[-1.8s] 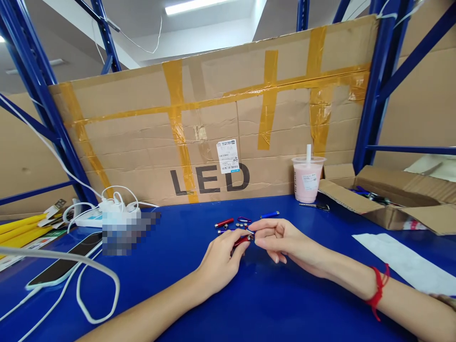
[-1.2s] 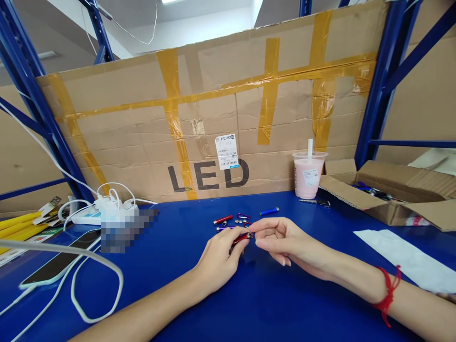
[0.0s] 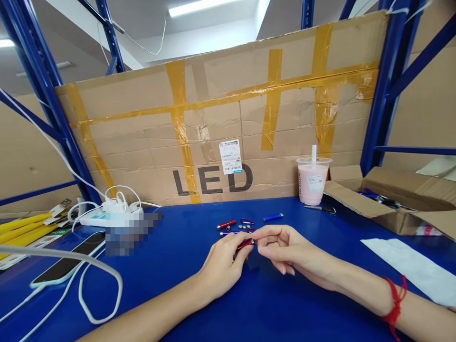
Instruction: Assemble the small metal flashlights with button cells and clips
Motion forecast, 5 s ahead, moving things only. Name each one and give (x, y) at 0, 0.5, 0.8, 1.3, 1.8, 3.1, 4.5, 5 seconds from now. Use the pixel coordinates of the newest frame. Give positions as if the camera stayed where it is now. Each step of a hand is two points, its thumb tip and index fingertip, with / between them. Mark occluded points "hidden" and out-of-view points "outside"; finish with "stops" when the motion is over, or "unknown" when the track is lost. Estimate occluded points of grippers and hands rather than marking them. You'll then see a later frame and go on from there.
right hand: (258, 249)/(248, 239) (253, 233)/(253, 234) (254, 233)/(255, 232) (253, 235)/(253, 233) (254, 234)/(253, 231) (253, 236)/(252, 234) (251, 235)/(251, 236) (251, 242)/(253, 241)

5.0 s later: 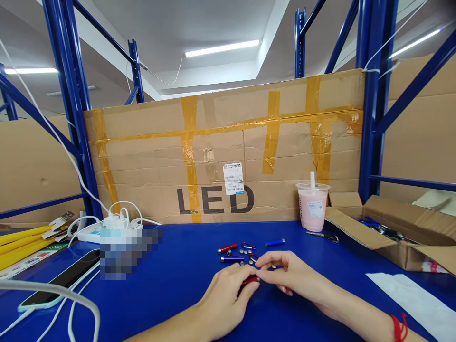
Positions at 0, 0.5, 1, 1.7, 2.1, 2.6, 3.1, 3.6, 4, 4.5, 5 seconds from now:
small red metal flashlight: (249, 279) (250, 278) (250, 279) (250, 279) (251, 278) (249, 276) (255, 286) (257, 293) (257, 293) (252, 283) (252, 280)
left hand: (256, 282)/(263, 284) (256, 282)/(264, 285) (256, 282)/(263, 285) (256, 282)/(261, 286) (256, 281)/(264, 279) (255, 277)/(262, 277) (259, 292)/(261, 291) (259, 293)/(255, 303) (255, 292)/(254, 305) (255, 287)/(262, 285) (255, 284)/(263, 276)
right hand: (254, 269)/(255, 268) (255, 277)/(256, 275) (254, 273)/(257, 277) (253, 274)/(256, 276) (253, 261)/(253, 270) (254, 266)/(259, 276) (260, 287)/(269, 293) (264, 291)/(271, 309) (259, 290)/(272, 317) (258, 278)/(267, 304) (257, 273)/(263, 299)

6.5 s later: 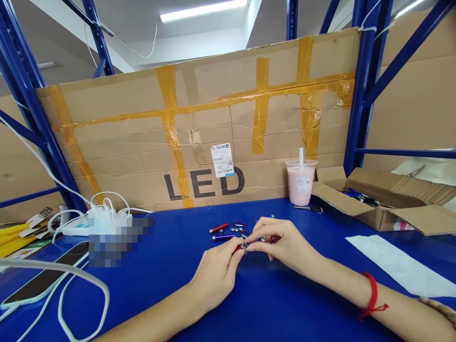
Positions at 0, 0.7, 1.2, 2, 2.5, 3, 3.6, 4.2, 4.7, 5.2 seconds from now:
small red metal flashlight: (240, 247) (242, 247) (242, 247) (241, 248) (240, 249) (240, 249) (239, 250) (241, 250) (242, 255) (241, 258)
left hand: (242, 248)/(246, 255) (242, 248)/(246, 256) (243, 247)/(248, 255) (242, 250)/(247, 254) (241, 250)/(247, 257) (242, 251)/(248, 257) (243, 252)/(246, 258) (243, 252)/(250, 254) (244, 258)/(253, 257) (243, 260)/(248, 262)
right hand: (247, 246)/(245, 244) (247, 246)/(247, 244) (246, 245)/(247, 244) (244, 248)/(247, 247) (245, 246)/(246, 248) (245, 248)/(245, 248) (246, 247)/(246, 247) (248, 247)/(247, 249) (247, 251)/(254, 256) (248, 253)/(254, 258)

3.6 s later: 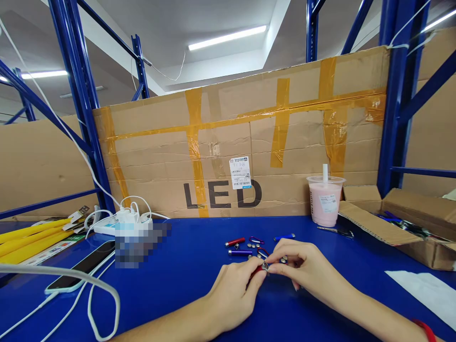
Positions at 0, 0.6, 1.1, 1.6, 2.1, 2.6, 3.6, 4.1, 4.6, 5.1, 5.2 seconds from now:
left hand: (262, 271)/(265, 278) (263, 272)/(269, 274) (263, 278)/(274, 278) (263, 280)/(268, 283) (263, 279)/(271, 280) (263, 280)/(268, 279) (271, 284)/(264, 280) (269, 276)/(268, 274) (267, 272)/(271, 262) stops
right hand: (266, 266)/(266, 266) (269, 267)/(267, 268) (269, 271)/(275, 277) (269, 273)/(275, 280) (269, 275)/(275, 279) (269, 273)/(273, 276) (265, 274)/(269, 276) (266, 271)/(269, 272) (266, 268)/(269, 266) (265, 268)/(275, 270) (265, 263)/(275, 268)

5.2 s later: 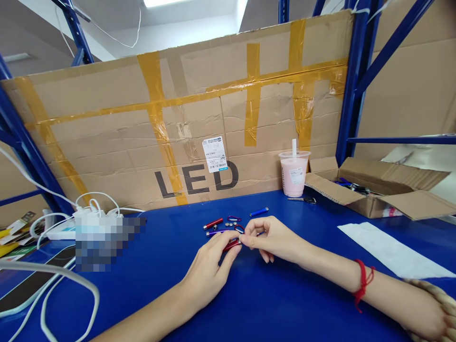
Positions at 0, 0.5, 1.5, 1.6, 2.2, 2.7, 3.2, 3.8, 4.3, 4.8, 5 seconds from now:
right hand: (236, 240)/(247, 242) (250, 210)/(242, 216) (245, 222)/(237, 222) (244, 221)/(238, 224) (242, 225)/(237, 221) (241, 229)/(238, 218) (240, 228)/(237, 219) (239, 233)/(236, 220) stops

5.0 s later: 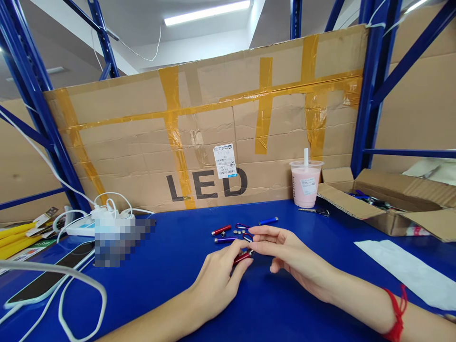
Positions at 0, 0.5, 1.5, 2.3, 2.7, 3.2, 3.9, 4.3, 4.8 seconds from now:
left hand: (249, 258)/(256, 250) (248, 259)/(255, 251) (249, 258)/(255, 251) (242, 252)/(246, 264) (241, 251)/(245, 263) (243, 251)/(244, 267) (247, 261)/(253, 266) (247, 262)/(246, 266) (250, 264)/(250, 265)
right hand: (249, 242)/(247, 232) (249, 242)/(245, 233) (248, 245)/(245, 237) (246, 248)/(245, 244) (245, 250)/(242, 249) (247, 250)/(245, 249) (248, 259)/(250, 258) (247, 263)/(253, 263) (246, 262)/(262, 274)

